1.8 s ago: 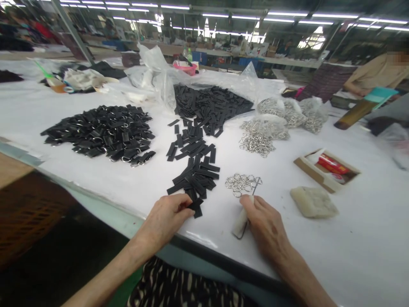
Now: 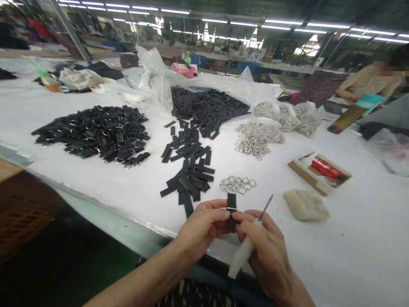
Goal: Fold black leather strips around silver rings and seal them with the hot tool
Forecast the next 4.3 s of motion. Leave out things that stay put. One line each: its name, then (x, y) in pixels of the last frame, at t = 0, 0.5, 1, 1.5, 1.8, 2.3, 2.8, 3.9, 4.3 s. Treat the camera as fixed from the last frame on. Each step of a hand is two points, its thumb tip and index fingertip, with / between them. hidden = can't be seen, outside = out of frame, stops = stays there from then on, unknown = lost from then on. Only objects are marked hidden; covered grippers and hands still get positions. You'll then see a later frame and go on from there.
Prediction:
white-handled hot tool: (247, 246) (253, 239) (253, 227) (254, 225) (253, 224) (251, 222) (250, 222) (395, 208) (362, 202)
black leather strip: (231, 210) (233, 209) (232, 209) (231, 209) (231, 210) (230, 209) (230, 208) (262, 203) (277, 198)
silver ring: (231, 210) (232, 220) hidden hidden hidden hidden (232, 219) (265, 211) (282, 205)
left hand: (233, 214)/(232, 205) (239, 208)/(236, 213) (238, 214)/(239, 221) (234, 212)/(237, 219) (235, 213)/(236, 218) (234, 213)/(240, 217) (235, 212)/(237, 215) (273, 207)/(266, 208) (288, 199)/(282, 202)
right hand: (243, 226)/(235, 234) (241, 217)/(244, 216) (238, 212)/(244, 213) (238, 209)/(244, 210) (237, 210)/(243, 211) (235, 209)/(242, 212) (235, 207)/(241, 210) (353, 193)/(357, 209) (330, 191)/(336, 203)

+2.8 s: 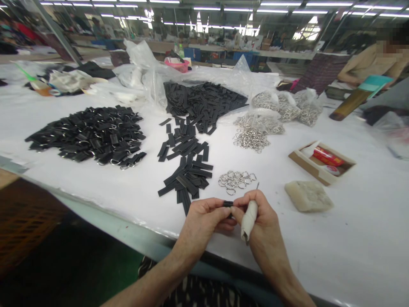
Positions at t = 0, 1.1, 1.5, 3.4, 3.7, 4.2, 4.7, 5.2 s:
white-handled hot tool: (249, 217) (401, 195) (365, 190) (392, 223) (394, 232) (396, 238) (375, 216) (372, 212)
black leather strip: (228, 205) (263, 197) (279, 190) (273, 191) (270, 192) stops
silver ring: (230, 216) (264, 206) (281, 198) (276, 198) (273, 200) stops
left hand: (233, 208)/(235, 212) (273, 201)/(265, 202) (288, 192)/(282, 195) (281, 193)/(277, 196) (277, 194)/(276, 197) stops
right hand: (233, 204)/(240, 206) (355, 182)/(360, 198) (331, 181)/(338, 193) (338, 206)/(344, 211) (339, 213)/(345, 217) (343, 215)/(344, 216) (332, 204)/(335, 206) (330, 201)/(335, 205)

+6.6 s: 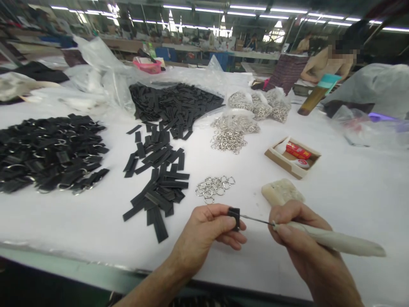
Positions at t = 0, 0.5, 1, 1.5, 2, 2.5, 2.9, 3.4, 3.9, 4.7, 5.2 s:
white-handled hot tool: (323, 237) (299, 233) (290, 220) (313, 215) (301, 249) (271, 256) (267, 256) (272, 246) (252, 247) (212, 226) (210, 220)
black leather strip: (234, 217) (226, 222) (227, 225) (221, 225) (208, 220) (190, 213) (182, 217) (143, 206) hidden hidden hidden
silver ring: (237, 229) (228, 235) (228, 236) (221, 236) (210, 231) (194, 222) (185, 228) hidden hidden hidden hidden
black leather strip: (159, 225) (159, 225) (159, 225) (159, 225) (159, 225) (159, 225) (159, 225) (159, 225) (159, 225) (159, 225) (147, 219)
left hand: (238, 219)/(243, 224) (229, 225)/(236, 228) (231, 226)/(236, 233) (226, 224)/(229, 235) (213, 218)/(216, 225) (196, 210)/(200, 211) (188, 213)/(190, 220) (147, 205)/(152, 206) (116, 202)/(121, 193) (141, 243)/(162, 228) (146, 218)/(159, 217)
right hand: (278, 226)/(281, 229) (259, 225)/(264, 229) (253, 218)/(261, 224) (270, 210)/(279, 218) (256, 225)/(263, 220) (237, 229)/(243, 228) (233, 231)/(240, 229) (236, 235)/(241, 227) (227, 226)/(228, 219) (210, 207)/(205, 213) (210, 202)/(204, 207)

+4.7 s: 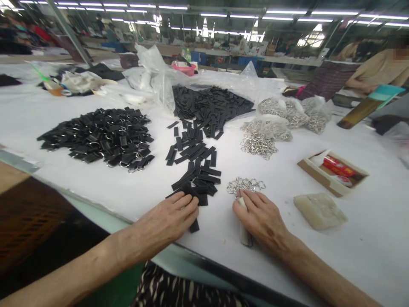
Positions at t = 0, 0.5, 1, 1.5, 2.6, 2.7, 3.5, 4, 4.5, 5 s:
white-handled hot tool: (244, 220) (243, 214) (241, 212) (263, 194) (269, 202) (267, 221) (260, 231) (262, 213) (260, 211) (261, 215)
black leather strip: (194, 223) (189, 201) (213, 198) (229, 208) (230, 201) (229, 200) (236, 195) (240, 194) (238, 195) (239, 200)
silver ring: hidden hidden hidden (239, 190) (231, 198) (230, 198) (237, 205) hidden hidden hidden
left hand: (182, 220)/(198, 212) (192, 198)/(201, 201) (220, 200)/(221, 202) (234, 210)/(236, 216) (235, 203)/(233, 188) (234, 203)/(232, 187) (240, 195)/(232, 194) (248, 199)/(252, 198) (245, 200)/(250, 201) (242, 203)/(248, 206)
right hand: (243, 203)/(236, 207) (245, 198)/(236, 201) (244, 199)/(235, 205) (245, 185)/(253, 184) (252, 190)/(254, 189) (253, 200)/(252, 200) (249, 209)/(249, 210) (248, 197)/(253, 199) (244, 198)/(247, 194) (245, 198)/(251, 200)

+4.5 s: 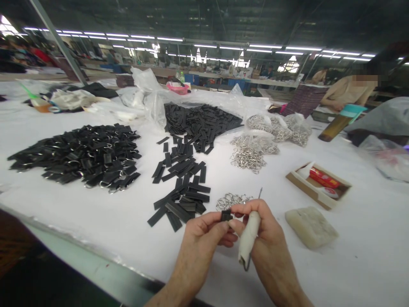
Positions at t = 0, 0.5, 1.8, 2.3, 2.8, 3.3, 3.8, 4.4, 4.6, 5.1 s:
white-handled hot tool: (250, 234) (251, 239) (250, 240) (253, 238) outside (391, 231) (365, 228) outside (393, 244) (337, 240)
black leather strip: (226, 216) (227, 222) (227, 222) (226, 224) (232, 222) (260, 223) (276, 229) (273, 230) (273, 233) (261, 234)
silver ring: hidden hidden (230, 235) (229, 234) (235, 235) (264, 236) (280, 241) (277, 243) (277, 246) (266, 247)
left hand: (233, 222)/(239, 223) (231, 226)/(237, 229) (234, 228)/(235, 231) (231, 224)/(233, 229) (238, 222)/(237, 225) (269, 225)/(263, 227) (288, 233)/(282, 236) (284, 232)/(279, 237) (282, 234)/(281, 242) (270, 237)/(273, 243)
right hand: (233, 219)/(236, 214) (234, 219)/(240, 221) (236, 224)/(239, 225) (237, 222)/(243, 226) (342, 227)/(333, 233) (344, 212)/(353, 232) (331, 216)/(341, 232) (363, 218)/(375, 241) (348, 222)/(348, 238) (301, 222)/(303, 235)

